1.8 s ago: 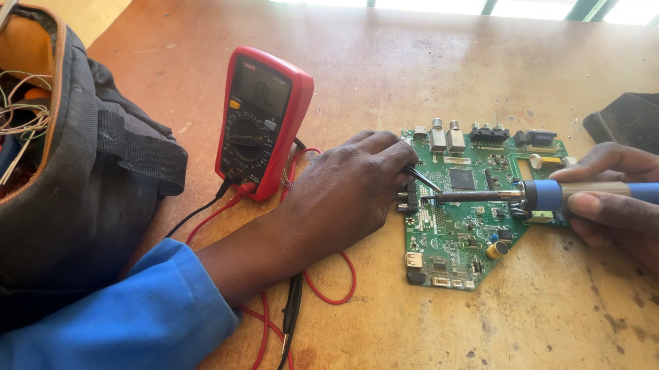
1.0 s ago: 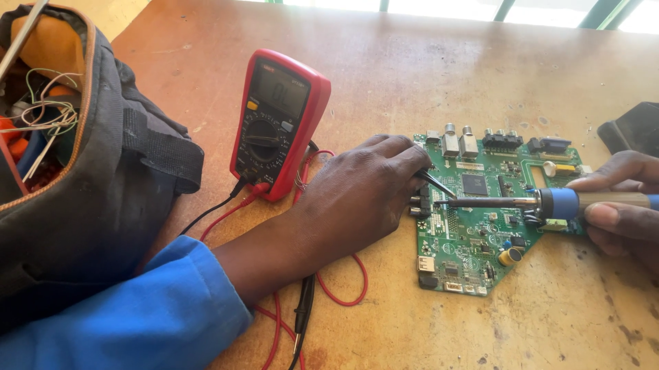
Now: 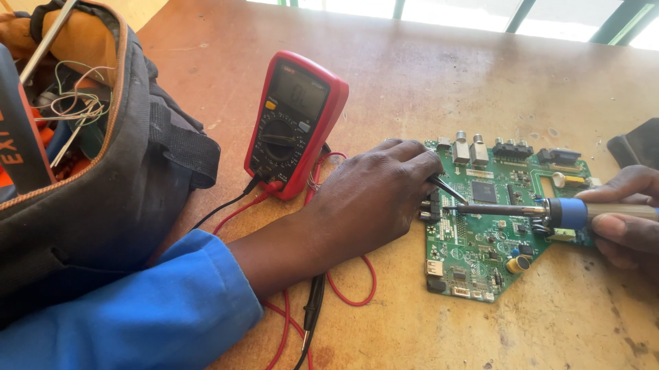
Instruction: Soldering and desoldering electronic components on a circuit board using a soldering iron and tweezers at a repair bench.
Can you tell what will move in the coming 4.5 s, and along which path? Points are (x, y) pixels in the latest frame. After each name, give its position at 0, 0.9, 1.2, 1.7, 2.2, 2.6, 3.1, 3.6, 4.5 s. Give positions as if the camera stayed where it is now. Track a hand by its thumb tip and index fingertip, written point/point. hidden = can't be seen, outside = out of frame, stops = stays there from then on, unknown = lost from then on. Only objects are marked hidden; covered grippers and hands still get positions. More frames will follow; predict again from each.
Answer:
left hand: (427, 188)/(427, 185) (426, 192)/(425, 186) (424, 190)/(423, 186) (429, 187)/(424, 186) (421, 190)/(426, 185) (428, 187)/(425, 186) (427, 187)/(427, 186) (418, 190)/(427, 185) (419, 194)/(460, 141)

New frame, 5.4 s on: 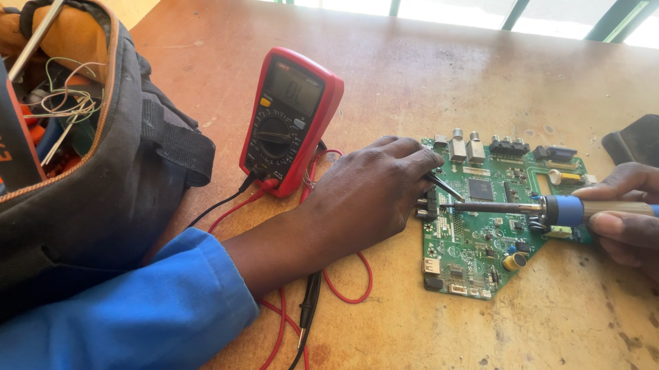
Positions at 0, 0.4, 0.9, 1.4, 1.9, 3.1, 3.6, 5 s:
left hand: (418, 191)/(440, 170) (417, 192)/(439, 171) (420, 189)/(439, 173) (418, 191)/(440, 174) (423, 188)/(437, 175) (429, 186)/(430, 181) (430, 184)/(426, 181) (428, 184)/(424, 182)

